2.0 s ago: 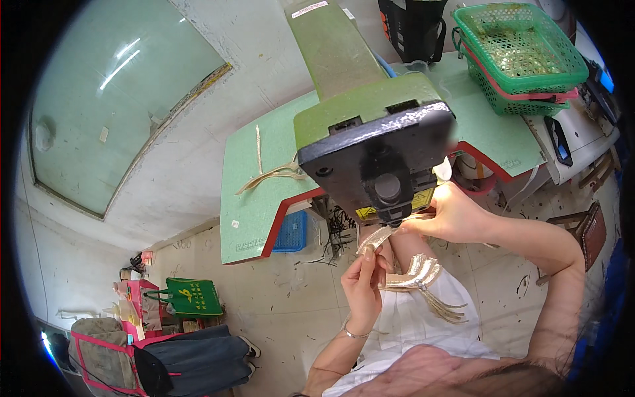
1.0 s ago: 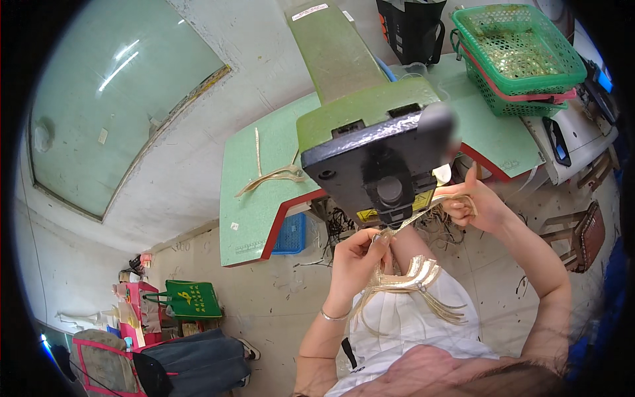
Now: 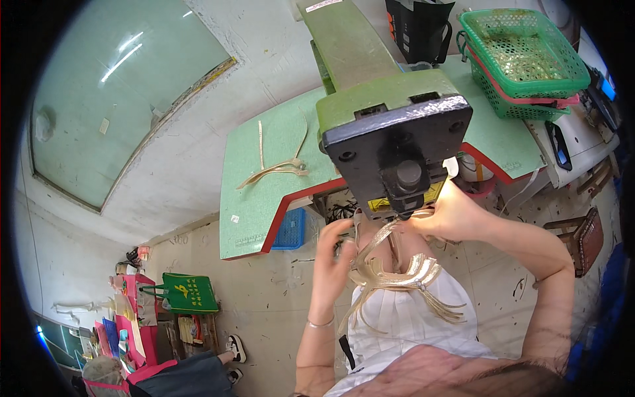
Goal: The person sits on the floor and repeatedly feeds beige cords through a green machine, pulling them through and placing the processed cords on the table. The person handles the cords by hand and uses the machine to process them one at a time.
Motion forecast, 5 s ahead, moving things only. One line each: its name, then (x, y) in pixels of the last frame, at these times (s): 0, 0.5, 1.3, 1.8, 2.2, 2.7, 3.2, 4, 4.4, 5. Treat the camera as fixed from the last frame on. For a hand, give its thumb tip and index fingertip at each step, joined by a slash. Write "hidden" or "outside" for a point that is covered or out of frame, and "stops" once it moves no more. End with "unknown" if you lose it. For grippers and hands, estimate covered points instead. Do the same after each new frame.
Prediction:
beige-gold branched strap: (383, 233) (390, 230) (264, 178) (273, 172) stops
beige-gold branched strap: hidden hidden hidden (377, 276) (399, 259) (414, 218) (412, 221) (380, 228) (368, 230) (377, 249)
left hand: (351, 235)/(351, 229) (373, 246)/(381, 254) (287, 159)/(276, 149) (369, 275)/(364, 267) (375, 257)/(379, 260) (390, 234)/(402, 238) (388, 234)/(402, 240) (300, 241)/(294, 229) (412, 226)/(422, 225) (362, 262)/(379, 266)
right hand: (401, 224)/(406, 219) (411, 226)/(413, 239) (386, 281)/(390, 272) (390, 277)/(389, 268) (420, 261)/(417, 256) (433, 205)/(427, 184) (433, 202)/(427, 185) (425, 209)/(425, 193) (411, 224)/(407, 197) (403, 259)/(397, 246)

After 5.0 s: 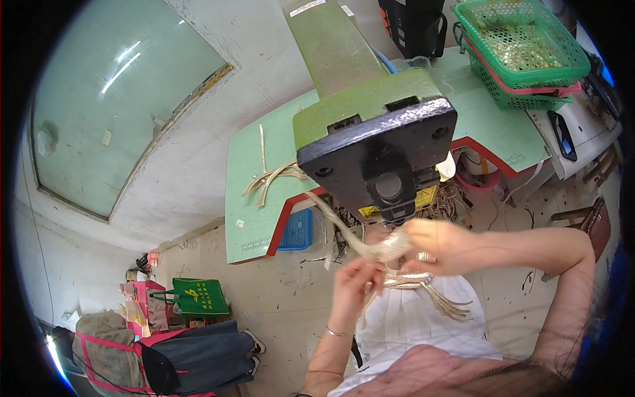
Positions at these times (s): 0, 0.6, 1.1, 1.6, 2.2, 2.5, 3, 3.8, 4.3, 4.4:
beige-gold branched strap: (380, 249) (431, 215) (418, 217) (393, 230) (419, 214) (416, 213) (382, 234) (398, 231) (323, 242) (280, 201)
left hand: (366, 263)/(383, 266) (410, 232)/(417, 241) (392, 235)/(403, 239) (384, 239)/(379, 232) (387, 236)/(390, 235) (390, 231)/(395, 236) (352, 257)/(361, 262) (389, 233)/(393, 245) (318, 242)/(328, 240) (273, 197)/(280, 194)
right hand: (405, 260)/(400, 247) (453, 187)/(456, 227) (435, 217)/(428, 223) (408, 221)/(408, 202) (444, 192)/(435, 211) (461, 172)/(436, 189) (426, 218)/(422, 226) (421, 225)/(439, 232) (399, 238)/(403, 253) (406, 247)/(404, 250)

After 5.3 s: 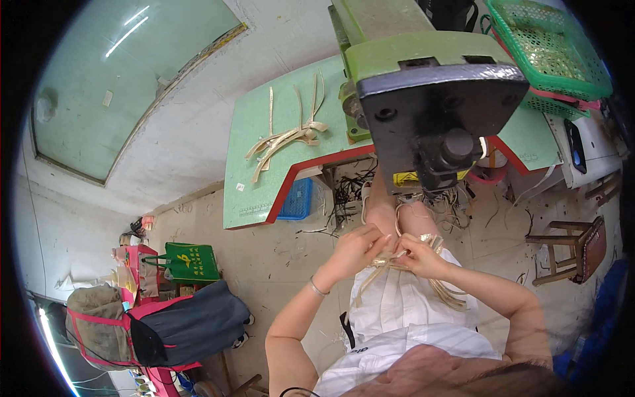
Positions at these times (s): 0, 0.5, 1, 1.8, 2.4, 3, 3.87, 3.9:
beige-gold branched strap: (389, 258) (427, 229) (435, 200) (389, 203) (386, 207) (439, 228) (427, 203) (425, 203)
left hand: (385, 247)/(382, 239) (409, 237)/(413, 242) (405, 210)/(417, 224) (388, 251)/(384, 230) (389, 212)/(398, 221) (420, 235)/(427, 229) (393, 216)/(404, 225) (389, 218)/(400, 226)
right hand: (399, 256)/(401, 252) (451, 223)/(448, 220) (452, 184)/(440, 163) (437, 193)/(434, 170) (431, 200)/(419, 174) (445, 245)/(444, 254) (447, 199)/(450, 210) (443, 199)/(447, 208)

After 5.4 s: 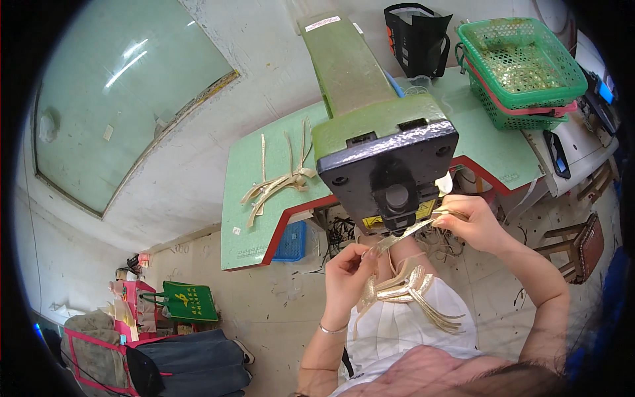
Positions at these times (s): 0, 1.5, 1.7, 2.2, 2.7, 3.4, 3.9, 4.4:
beige-gold branched strap: (405, 233) (299, 243) (274, 178) (274, 185) stops
beige-gold branched strap: hidden hidden hidden hidden (420, 233) (371, 242) stops
left hand: (373, 252)/(375, 252) (296, 251)/(306, 243) (269, 168)/(269, 166) (338, 235)/(334, 232) (402, 244)/(416, 263) (330, 229)/(338, 238) (406, 270)/(404, 252) (394, 245)/(405, 249)
right hand: (439, 222)/(431, 218) (394, 250)/(391, 256) (387, 282)/(385, 275) (385, 280)/(382, 275) (435, 228)/(438, 216) (422, 229)/(420, 209) (413, 231)/(397, 211) (407, 237)/(394, 212)

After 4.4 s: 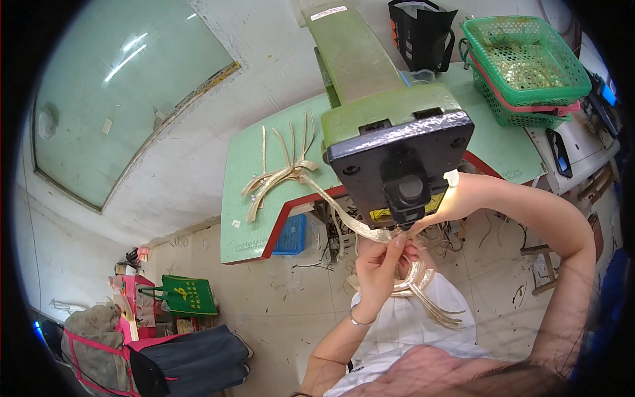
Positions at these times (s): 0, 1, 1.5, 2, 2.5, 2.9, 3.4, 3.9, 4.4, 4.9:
beige-gold branched strap: (375, 234) (430, 224) (399, 233) (394, 233) (410, 227) (403, 228) (373, 244) (398, 236) (405, 233) (370, 250)
left hand: (398, 238)/(409, 243) (408, 242)/(415, 243) (381, 249)/(393, 253) (397, 242)/(390, 243) (388, 244)/(390, 243) (381, 242)/(385, 246) (338, 268)/(345, 271) (385, 243)/(389, 249) (395, 242)/(400, 249) (357, 271)/(368, 271)
right hand: (411, 231)/(397, 206) (456, 197)/(468, 235) (427, 226)/(425, 233) (407, 232)/(403, 209) (455, 196)/(431, 206) (445, 208)/(435, 207) (411, 236)/(408, 230) (417, 231)/(426, 241) (432, 227)/(428, 241) (395, 245)/(391, 260)

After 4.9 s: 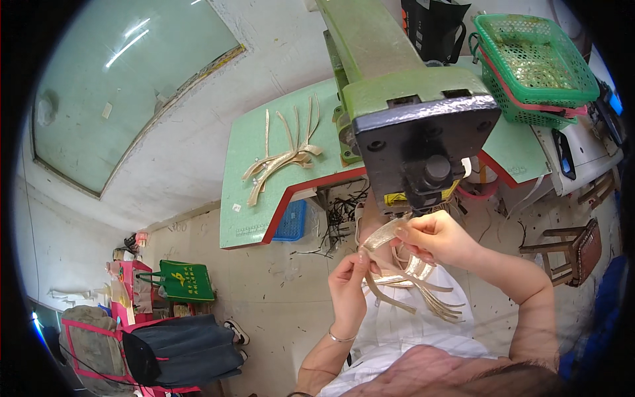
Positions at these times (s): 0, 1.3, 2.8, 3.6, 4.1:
beige-gold branched strap: (381, 236) (280, 163) stops
beige-gold branched strap: hidden (372, 270) (383, 224) (367, 226) (381, 235)
left hand: (362, 258)/(373, 258) (366, 279)/(365, 275) (332, 208)/(343, 210) (356, 235)/(365, 244) (385, 245)/(388, 253)
right hand: (402, 232)/(398, 248) (381, 283)/(378, 277) (430, 210)/(429, 192) (421, 236)/(427, 228) (430, 228)/(425, 238)

